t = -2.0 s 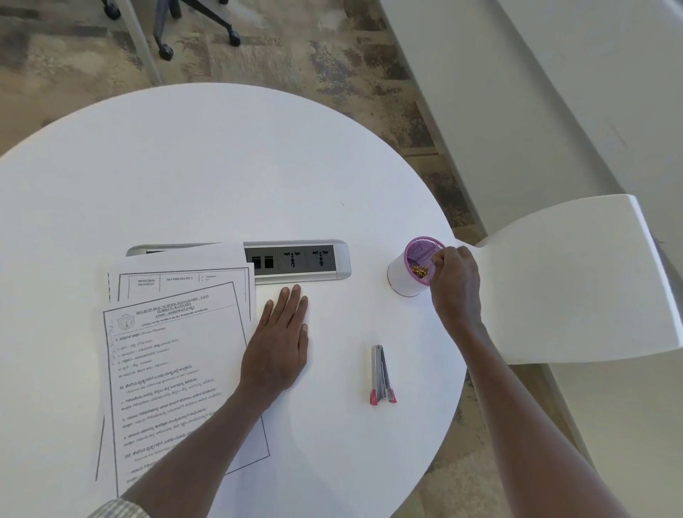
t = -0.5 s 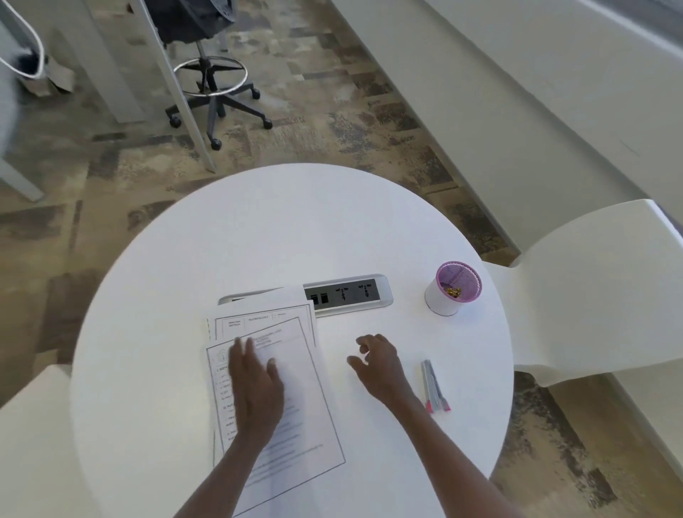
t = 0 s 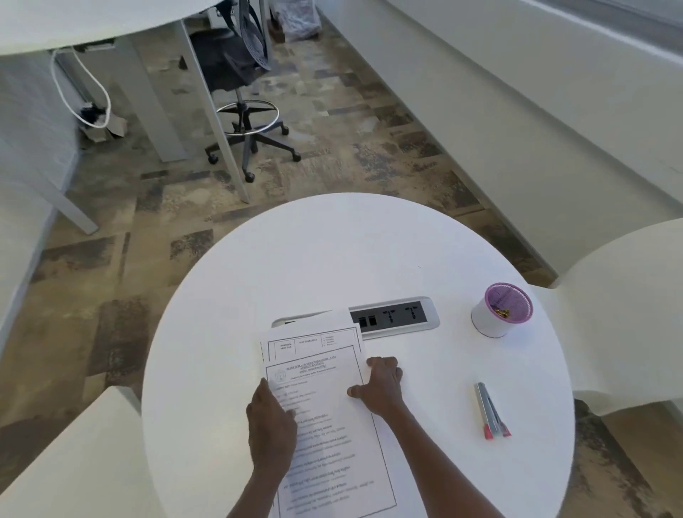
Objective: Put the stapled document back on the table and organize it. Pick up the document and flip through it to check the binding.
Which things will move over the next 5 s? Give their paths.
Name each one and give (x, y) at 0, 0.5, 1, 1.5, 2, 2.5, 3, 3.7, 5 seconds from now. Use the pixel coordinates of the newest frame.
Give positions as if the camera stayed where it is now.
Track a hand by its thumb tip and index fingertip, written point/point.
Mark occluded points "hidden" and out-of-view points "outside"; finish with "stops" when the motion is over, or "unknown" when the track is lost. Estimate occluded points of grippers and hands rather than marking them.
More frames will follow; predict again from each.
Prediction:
stack of printed white paper sheets: (326, 422) (326, 425) (323, 426) (321, 432) (324, 429) (340, 405) (386, 309) (397, 385) (391, 315)
left hand: (291, 416)/(264, 384) (288, 420)/(267, 388) (289, 419)/(265, 386) (284, 421)/(265, 387) (288, 420)/(263, 388) (315, 391)/(304, 384) (331, 331)/(326, 326) (353, 364)/(329, 346) (327, 328)/(316, 323)
right hand: (348, 390)/(369, 363) (356, 394)/(367, 362) (337, 397)/(357, 379) (328, 397)/(342, 361) (351, 408)/(368, 383) (381, 389)/(377, 381) (431, 322)/(429, 314) (419, 354)/(422, 334) (448, 338)/(443, 320)

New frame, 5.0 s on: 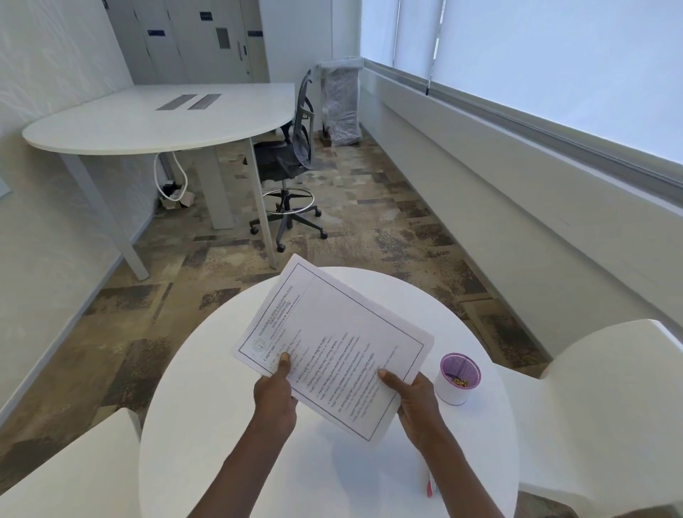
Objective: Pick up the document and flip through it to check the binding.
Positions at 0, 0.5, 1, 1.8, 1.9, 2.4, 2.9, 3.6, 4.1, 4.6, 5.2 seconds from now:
stack of printed white paper sheets: (333, 348) (348, 364) (338, 381) (334, 418) (334, 415) (340, 367) (325, 338) (321, 371) (347, 372) (330, 382) (331, 417)
left hand: (291, 354)/(286, 352) (275, 355)/(265, 347) (280, 367)/(277, 366) (275, 427)/(276, 422) (273, 419)/(275, 416) (297, 407)/(299, 403) (305, 394)/(311, 390) (310, 422)/(319, 419) (308, 416)/(290, 429) (290, 398)/(286, 398) (282, 437)/(284, 441)
right hand: (378, 376)/(381, 365) (397, 376)/(398, 358) (394, 386)/(393, 377) (392, 435)/(390, 435) (393, 427)/(391, 427) (372, 400)/(379, 391) (356, 424)/(356, 412) (367, 430)/(371, 410) (388, 393)/(385, 376) (375, 404)/(367, 387) (379, 442)/(366, 425)

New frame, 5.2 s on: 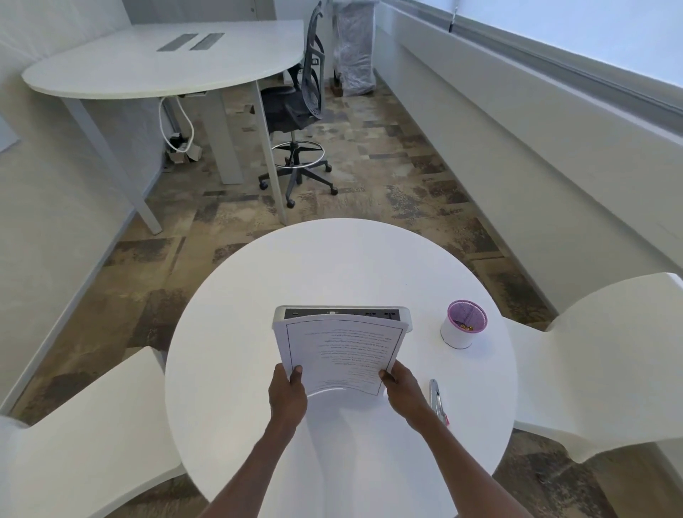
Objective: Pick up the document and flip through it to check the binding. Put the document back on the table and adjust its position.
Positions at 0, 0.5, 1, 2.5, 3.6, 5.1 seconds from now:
stack of printed white paper sheets: (340, 352) (333, 317) (330, 314) (349, 344) (360, 334) (362, 338)
small silver and pink stapler: (438, 403) hidden hidden (435, 389) (416, 383) (400, 394)
left hand: (294, 368)/(296, 371) (294, 338)/(293, 337) (291, 332)/(290, 328) (369, 392)/(368, 391) (370, 373)/(372, 374) (373, 377)/(379, 376)
right hand: (385, 375)/(373, 361) (395, 367)/(393, 363) (399, 367)/(401, 355) (422, 402)/(432, 396) (417, 385)/(426, 376) (388, 370)/(383, 377)

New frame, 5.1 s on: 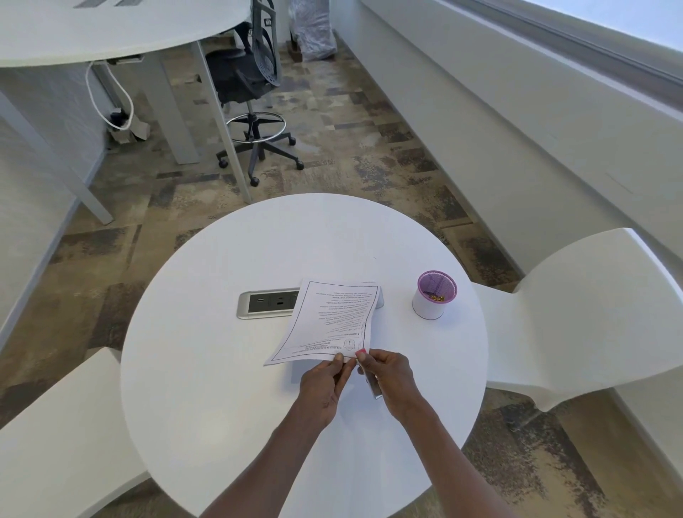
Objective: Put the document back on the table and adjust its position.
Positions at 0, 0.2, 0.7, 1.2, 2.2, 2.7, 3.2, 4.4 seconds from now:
stack of printed white paper sheets: (330, 320) (332, 321) (329, 324) (323, 327) (310, 309) (280, 297) (264, 312) (292, 337)
small silver and pink stapler: (370, 376) (371, 378) (373, 377) (416, 371) (419, 329) (425, 378) stops
left hand: (344, 360)/(350, 357) (346, 364)/(351, 362) (335, 360)/(341, 364) (333, 369)/(333, 372) (291, 324)/(291, 326) (237, 286)/(245, 274) (186, 258)/(200, 249) (235, 341)/(241, 334)
right hand: (358, 351)/(354, 358) (359, 354)/(355, 362) (360, 366)/(360, 356) (410, 377)/(415, 377) (402, 343)/(415, 331) (327, 326)/(363, 290) (303, 326)/(334, 296) (344, 354)/(344, 345)

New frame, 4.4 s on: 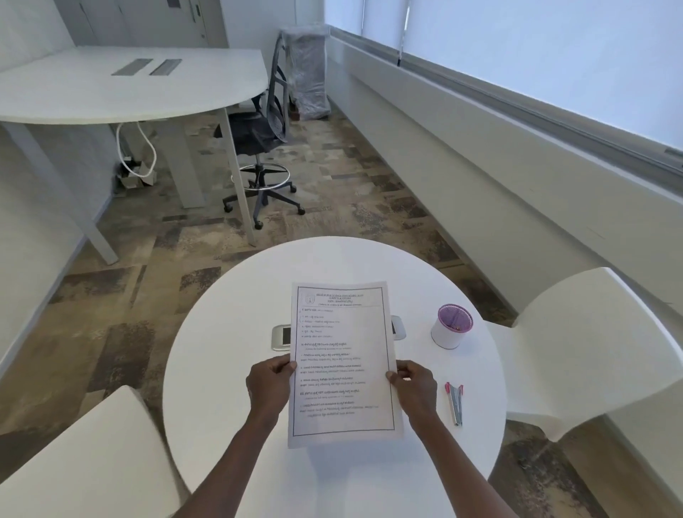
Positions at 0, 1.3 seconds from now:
stack of printed white paper sheets: (343, 361) (346, 408)
left hand: (293, 365)/(297, 359) (301, 420)/(298, 418)
right hand: (389, 376)/(388, 368) (392, 416)/(390, 403)

